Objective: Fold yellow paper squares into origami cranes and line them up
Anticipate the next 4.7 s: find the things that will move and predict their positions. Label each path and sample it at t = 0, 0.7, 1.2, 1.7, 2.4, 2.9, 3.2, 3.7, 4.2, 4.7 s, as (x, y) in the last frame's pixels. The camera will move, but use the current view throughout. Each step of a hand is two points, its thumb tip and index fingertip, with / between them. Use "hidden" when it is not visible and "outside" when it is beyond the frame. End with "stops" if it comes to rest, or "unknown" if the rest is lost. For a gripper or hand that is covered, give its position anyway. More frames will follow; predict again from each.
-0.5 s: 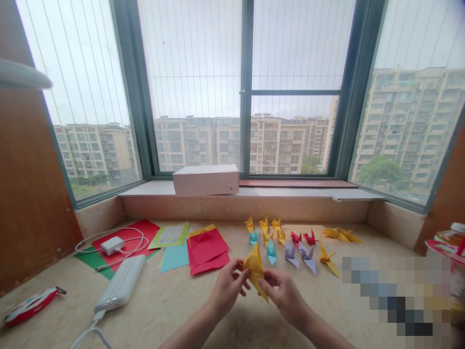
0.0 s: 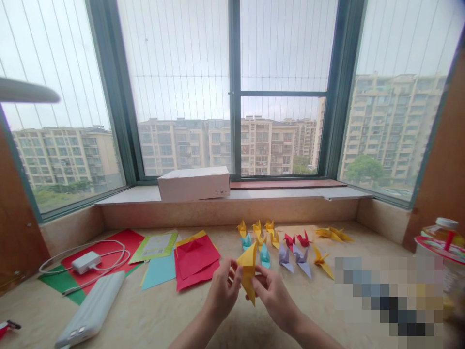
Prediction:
yellow folded origami paper: (248, 269) (250, 283) (245, 282) (253, 277) (254, 272) (252, 278) (252, 286) (260, 293) (260, 296) (250, 300)
left hand: (244, 267)/(240, 275) (244, 278)/(241, 278) (246, 283)/(253, 272) (254, 289)/(260, 270) (255, 287)/(257, 268) (254, 295)/(257, 274) (247, 282)/(251, 268) (251, 293)/(262, 275) (253, 302)/(255, 270) (246, 288)/(249, 276)
right hand: (250, 275)/(243, 269) (250, 290)/(242, 283) (252, 292)/(246, 274) (254, 286)/(253, 273) (258, 283)/(255, 272) (256, 286)/(253, 274) (259, 287)/(254, 274) (258, 286)/(258, 268) (261, 292)/(257, 281) (257, 298)/(249, 285)

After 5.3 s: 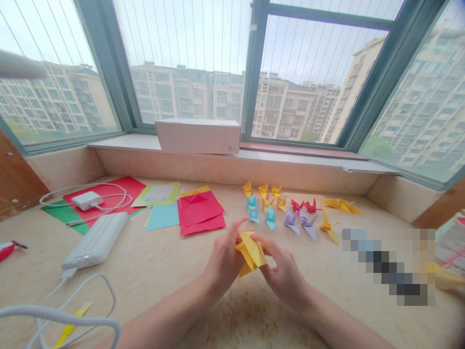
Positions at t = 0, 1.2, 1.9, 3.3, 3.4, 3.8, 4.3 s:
yellow folded origami paper: (251, 252) (262, 256) (262, 251) (260, 248) (262, 253) (257, 247) (258, 233)
left hand: (252, 244)/(250, 222) (259, 235)/(259, 231) (258, 236)/(256, 238) (269, 251)/(265, 254) (271, 255)/(265, 261) (257, 233)/(263, 255) (253, 228)/(253, 235)
right hand: (256, 257)/(250, 239) (267, 252)/(255, 242) (269, 241)/(262, 238) (268, 234)/(260, 243) (267, 235)/(260, 245) (266, 234)/(256, 241) (267, 231)/(264, 239)

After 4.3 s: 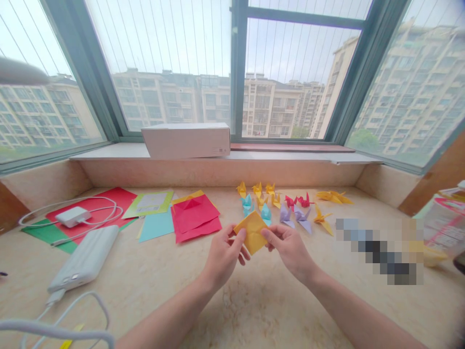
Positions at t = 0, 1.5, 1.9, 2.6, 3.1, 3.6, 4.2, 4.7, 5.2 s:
yellow folded origami paper: (253, 233) (255, 246) (258, 238) (254, 223) stops
left hand: (248, 228)/(249, 236) (247, 229)/(249, 245) (256, 236)/(258, 241) (239, 223)/(238, 216) (242, 225)/(240, 218) (239, 222)/(239, 216) (240, 223)/(239, 215) (239, 223)/(239, 216) (241, 227)/(239, 213)
right hand: (262, 230)/(260, 238) (263, 231)/(254, 237) (268, 226)/(258, 233) (268, 222)/(268, 239) (268, 224)/(267, 242) (266, 226)/(266, 246) stops

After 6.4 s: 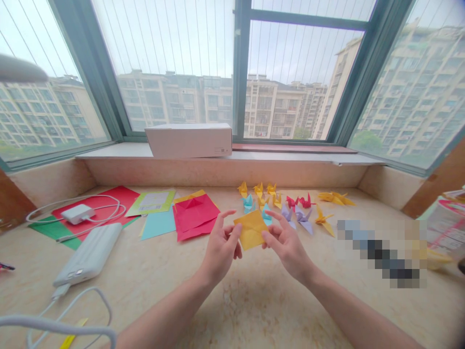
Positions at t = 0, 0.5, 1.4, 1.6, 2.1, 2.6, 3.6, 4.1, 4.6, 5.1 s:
yellow folded origami paper: (251, 230) (249, 227) (244, 234) (247, 234) (244, 234) (245, 235) (260, 230) (263, 229) stops
left hand: (243, 223)/(237, 216) (242, 226)/(242, 225) (242, 226)/(232, 214) (244, 224)/(234, 216) (244, 225)/(242, 225) (245, 225)/(247, 225) (261, 243)/(267, 240) (261, 240)/(267, 244) (259, 237)/(264, 248) (259, 237)/(258, 250)
right hand: (264, 233)/(263, 216) (263, 232)/(262, 216) (260, 241)/(251, 232) (261, 240)/(252, 231) (266, 237)/(255, 231) (259, 247)/(249, 239) (265, 231)/(263, 236) (267, 230)/(266, 230) (269, 226)/(269, 226) (271, 224)/(278, 220)

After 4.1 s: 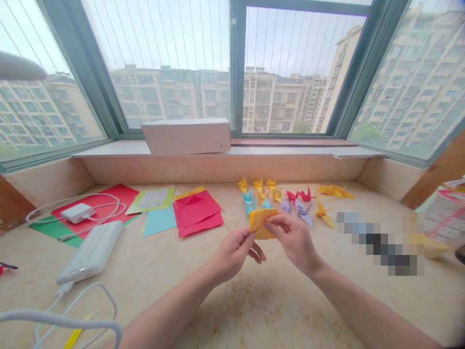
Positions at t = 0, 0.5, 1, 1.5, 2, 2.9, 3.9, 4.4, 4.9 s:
yellow folded origami paper: (263, 223) (265, 219) (265, 222) (255, 222) (262, 227) (262, 235) (261, 232) (263, 233) (265, 237)
left hand: (261, 234)/(267, 237) (259, 231)/(264, 241) (259, 231)/(259, 243) (259, 231)/(257, 239) (262, 234)/(263, 242) (252, 224)/(252, 230) (253, 227)/(253, 219) (254, 228)/(255, 223) (256, 231)/(255, 228)
right hand: (267, 224)/(266, 224) (269, 220)/(269, 220) (271, 218)/(278, 213) (266, 225)/(266, 214) (268, 222)/(276, 219) (263, 227)/(265, 213) (268, 225)/(267, 218) (267, 231)/(264, 229) (264, 234)/(257, 230)

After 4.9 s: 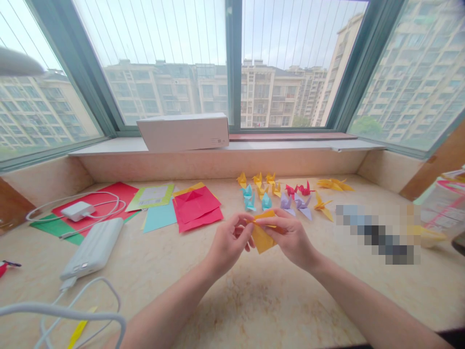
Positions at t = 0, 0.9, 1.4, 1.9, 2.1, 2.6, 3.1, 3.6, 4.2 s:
yellow folded origami paper: (264, 231) (262, 231) (263, 228) (263, 225) (264, 225) (263, 227) (258, 221) (258, 224) (265, 224)
left hand: (255, 225)/(254, 222) (252, 220)/(251, 224) (252, 220)/(251, 217) (256, 225)/(254, 234) (256, 227)/(258, 242) (257, 229)/(258, 244) (253, 223)/(258, 238) (261, 229)/(264, 248) (264, 232)/(264, 250)
right hand: (263, 227)/(256, 224) (261, 230)/(253, 226) (262, 227)/(267, 204) (263, 223)/(267, 202) (263, 225)/(264, 203) (267, 215)/(262, 215) (264, 218)/(258, 216) (262, 222)/(258, 217) (267, 215)/(263, 217)

